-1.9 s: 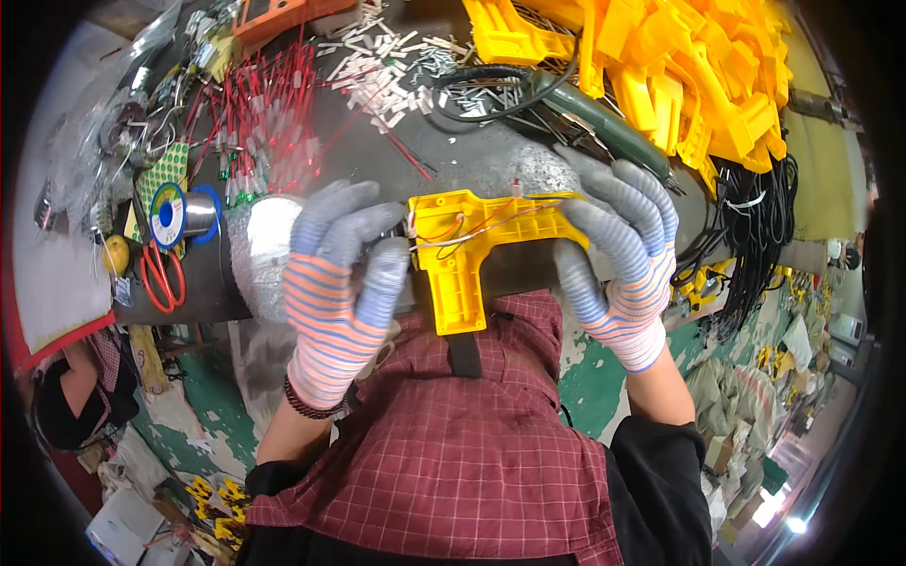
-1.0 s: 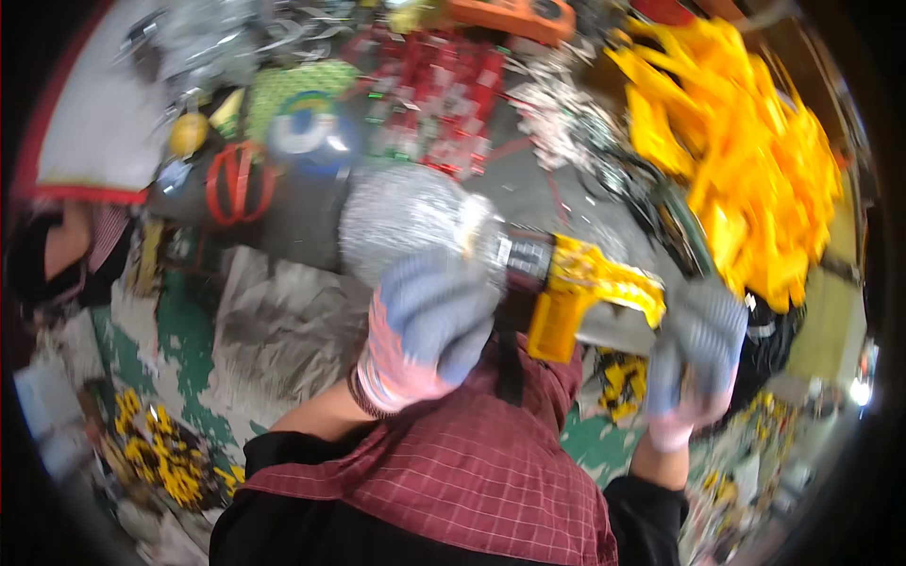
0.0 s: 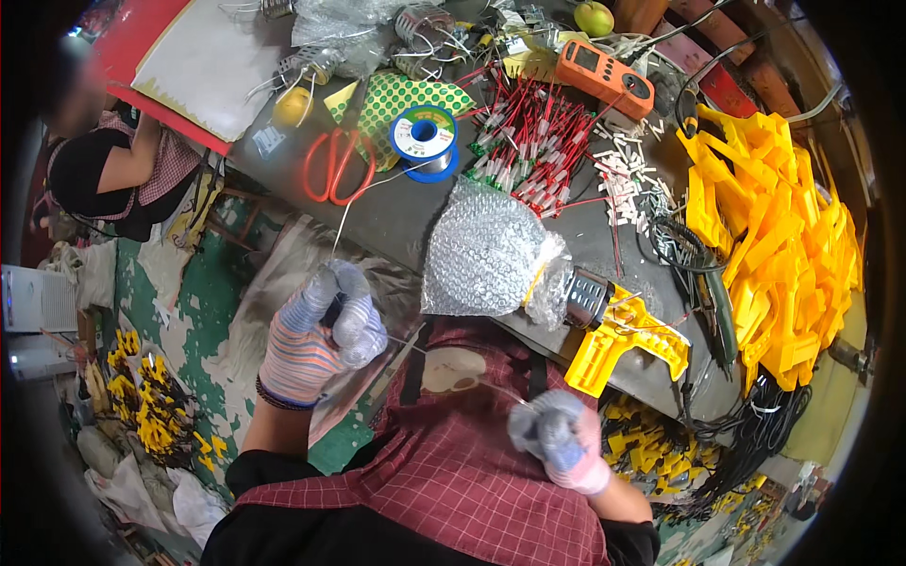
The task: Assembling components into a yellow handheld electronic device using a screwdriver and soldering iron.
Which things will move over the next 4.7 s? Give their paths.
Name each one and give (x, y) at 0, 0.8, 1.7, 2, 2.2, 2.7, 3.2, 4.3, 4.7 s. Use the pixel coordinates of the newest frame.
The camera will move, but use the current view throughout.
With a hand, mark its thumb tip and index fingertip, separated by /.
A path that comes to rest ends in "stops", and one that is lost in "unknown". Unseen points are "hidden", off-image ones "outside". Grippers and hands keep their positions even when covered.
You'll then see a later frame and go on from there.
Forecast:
soldering iron with black and orange handle: (688, 113) (688, 113) (688, 113) (688, 113) (717, 131) (763, 374) (757, 364) (783, 373) (790, 392)
strand of solder wire: (344, 226) (361, 309) (587, 405) (526, 328) (564, 272) (440, 299) (434, 300) (448, 309) (478, 313)
left hand: (311, 269)/(347, 286) (244, 208)/(261, 217) (546, 402)/(553, 391) (510, 335)/(511, 330) (525, 299)/(528, 275) (590, 335)/(587, 323) (600, 339)/(608, 320) (608, 336)/(614, 328) (646, 347)/(654, 337)
right hand: (544, 422)/(507, 418) (463, 413)/(459, 404) (631, 432)/(644, 412) (699, 168)/(711, 132) (701, 109)/(705, 97) (798, 410)/(806, 378) (783, 391)/(804, 360) (818, 405)/(819, 373) (822, 416)/(824, 394)

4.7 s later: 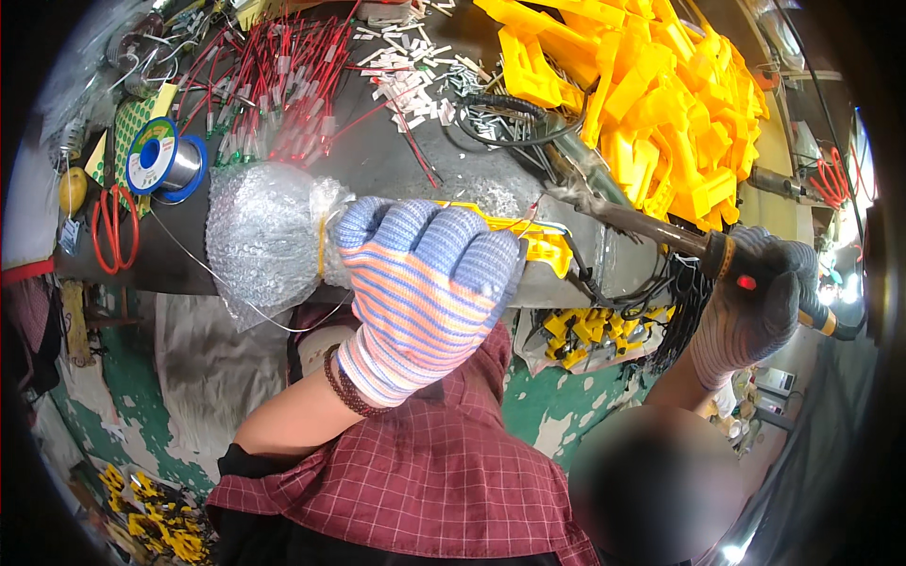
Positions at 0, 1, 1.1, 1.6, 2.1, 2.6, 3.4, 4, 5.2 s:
soldering iron with black and orange handle: (728, 259) (718, 240) (718, 238) (716, 234) (715, 232) (729, 286) (655, 284) (658, 285) (702, 98)
strand of solder wire: (269, 318) (278, 320) (278, 320) (276, 318) (276, 317) (230, 325) (257, 336) (259, 331) (176, 256)
left hand: (501, 263)/(502, 250) (506, 245)/(502, 227) (506, 245)/(502, 226) (503, 237)/(503, 218) (502, 232)/(505, 210) (440, 307)/(432, 286) (451, 293)/(458, 283) (456, 288)/(466, 274) (391, 369)/(381, 344)
right hand: (787, 285)/(778, 253) (775, 261)/(768, 230) (773, 257)/(766, 229) (771, 250)/(764, 225) (768, 245)/(761, 223) (782, 322)/(776, 279) (698, 295)/(712, 257) (702, 294)/(717, 261) (729, 127)/(721, 101)

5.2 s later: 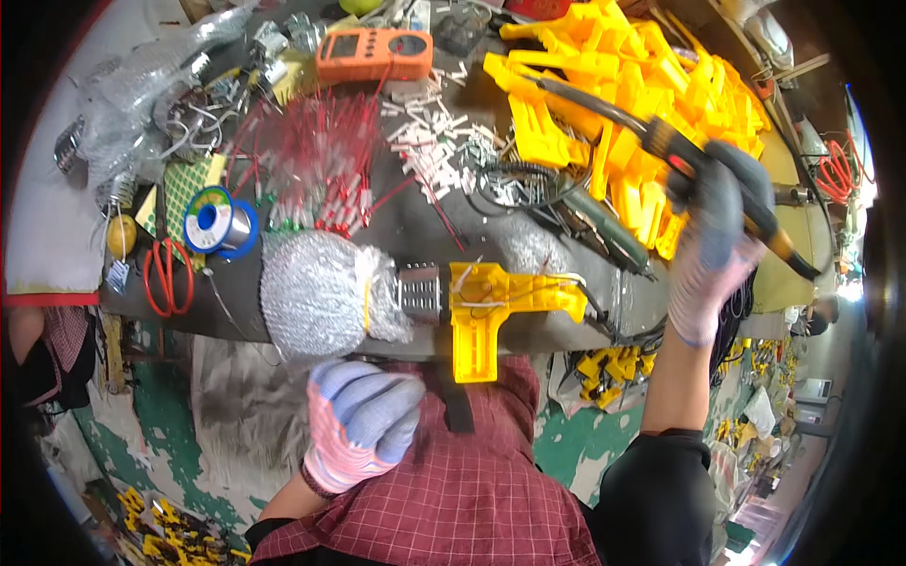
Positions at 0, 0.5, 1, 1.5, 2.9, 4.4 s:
soldering iron with black and orange handle: (677, 150) (496, 63) (520, 63) stops
left hand: (425, 409)/(417, 389) (487, 332)/(497, 296) (479, 317)/(490, 300) (472, 308)/(477, 297) (477, 320)/(485, 300) (267, 363)/(252, 353)
right hand: (710, 167)/(702, 141) (519, 71)/(504, 37) (563, 299)/(569, 285) (532, 308)/(526, 287) (547, 316)/(547, 295) (339, 29)/(339, 19)

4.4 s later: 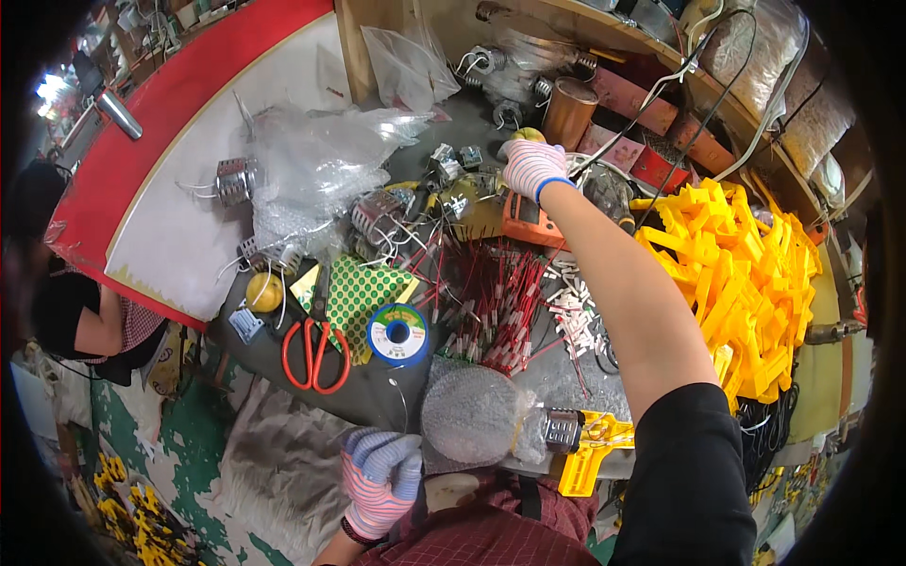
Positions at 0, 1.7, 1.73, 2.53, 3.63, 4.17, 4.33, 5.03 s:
small white switch with wire lead: hidden (585, 471) (581, 469) (671, 512) (649, 533) (657, 515) (651, 519) (633, 506)
left hand: (420, 453)/(415, 444) (588, 457)/(593, 449) (584, 457)/(589, 451) (608, 489)/(609, 450) (533, 460)/(548, 430) (510, 440)/(527, 407) (506, 443)/(515, 415) (497, 443)/(537, 395)
right hand: (510, 173)/(508, 161) (717, 382)/(718, 373) (718, 384)/(718, 375) (683, 467)/(656, 457) (651, 499)/(636, 490) (659, 473)/(643, 466) (650, 478)/(634, 471) (628, 466)/(604, 465)

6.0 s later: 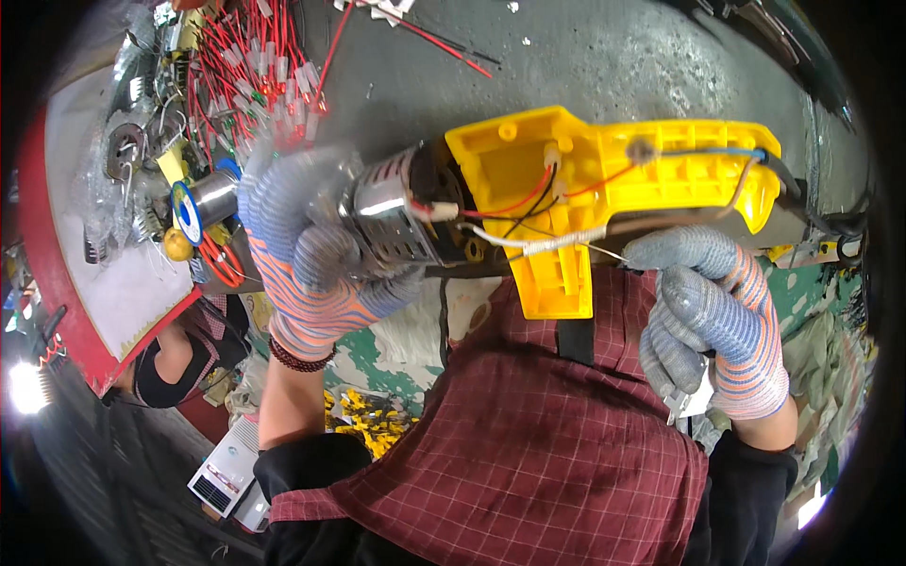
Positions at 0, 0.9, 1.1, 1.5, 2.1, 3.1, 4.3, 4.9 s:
yellow heat gun assembly with bubble-wrapped nozzle: (498, 184) (505, 203) (505, 196) (502, 173) (522, 163) (518, 129) stops
small white switch with wire lead: (691, 398) (693, 398) (656, 404) hidden hidden (562, 406) (613, 242) (552, 250)
left hand: (421, 251)/(359, 165) (405, 249)/(363, 233) (412, 245)/(364, 232) (423, 245)/(367, 225) (516, 204)/(472, 117) (508, 175)/(487, 91) (501, 164)/(493, 95) (500, 170)/(491, 96)
right hand: (675, 282)/(626, 266) (674, 301)/(635, 271) (640, 293)/(604, 266) (611, 261)/(574, 206) (595, 277)/(576, 196) (632, 368)/(584, 254) (662, 275)/(623, 231) (615, 282)/(574, 255)

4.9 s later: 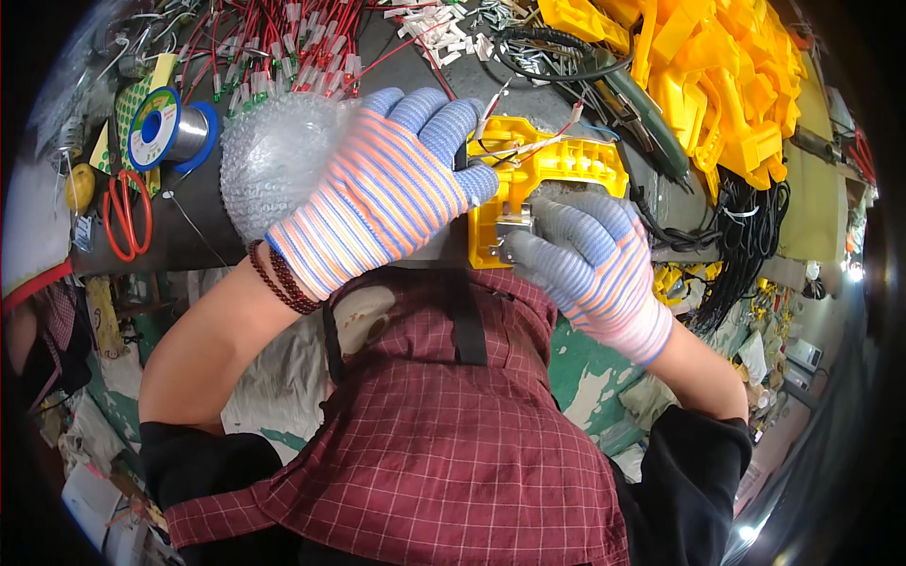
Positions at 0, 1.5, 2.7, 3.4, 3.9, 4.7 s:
yellow heat gun assembly with bubble-wrapped nozzle: (495, 158) (493, 134) (486, 135) (492, 137) (480, 128) (480, 128)
strand of solder wire: (195, 231) (195, 231) (195, 231) (195, 231) (246, 278) (372, 369)
small white switch with wire lead: (515, 226) (506, 215) (499, 216) (503, 218) (493, 222) (493, 222)
left hand: (464, 187)/(478, 138) (482, 252)/(491, 207) (460, 253)/(495, 246) (475, 256)/(491, 239) (276, 304)/(250, 305) (212, 334)/(228, 356)
right hand: (532, 267)/(517, 240) (556, 156)/(555, 131) (538, 204)/(541, 166) (537, 198)/(540, 172) (547, 255)/(557, 245) (482, 379)/(476, 367)

